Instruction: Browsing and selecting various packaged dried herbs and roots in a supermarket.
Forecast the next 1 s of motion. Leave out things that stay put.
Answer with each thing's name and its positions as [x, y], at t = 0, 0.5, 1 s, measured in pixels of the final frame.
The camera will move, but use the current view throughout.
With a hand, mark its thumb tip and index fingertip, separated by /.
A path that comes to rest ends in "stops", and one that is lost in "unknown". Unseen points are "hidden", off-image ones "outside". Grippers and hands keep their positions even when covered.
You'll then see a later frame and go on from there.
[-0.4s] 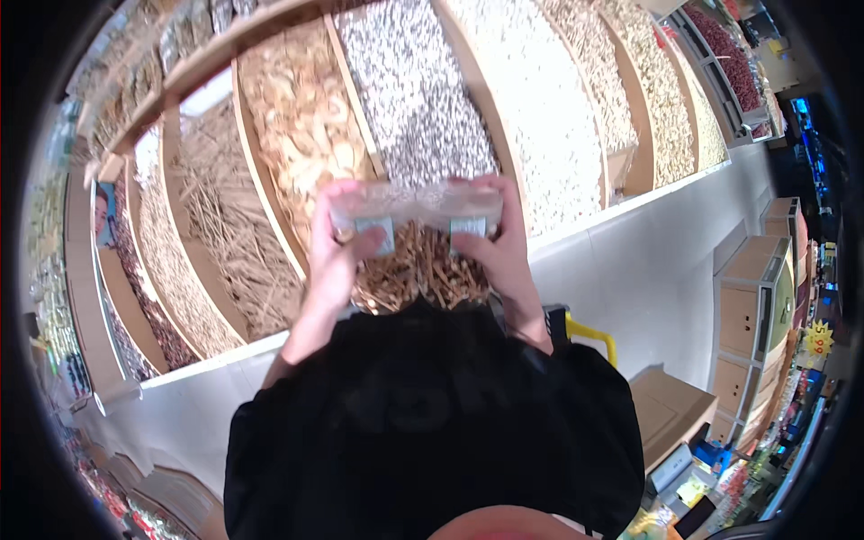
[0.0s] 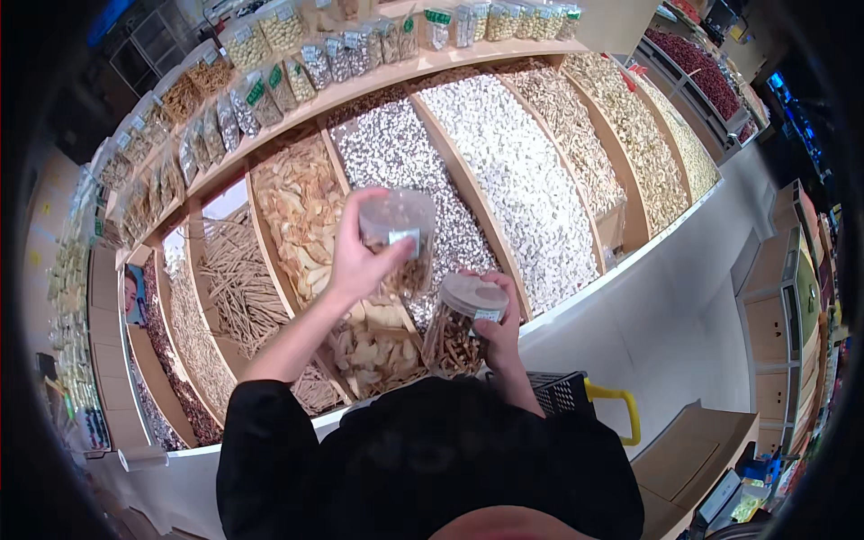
clear lidded jar of dried roots: [398, 243] outside outside
clear lidded jar of dried roots: [463, 324] [509, 316] [495, 312]
left hand: [411, 243]/[385, 192] outside outside
right hand: [473, 320]/[485, 277] [524, 311]/[534, 286] [506, 306]/[518, 287]

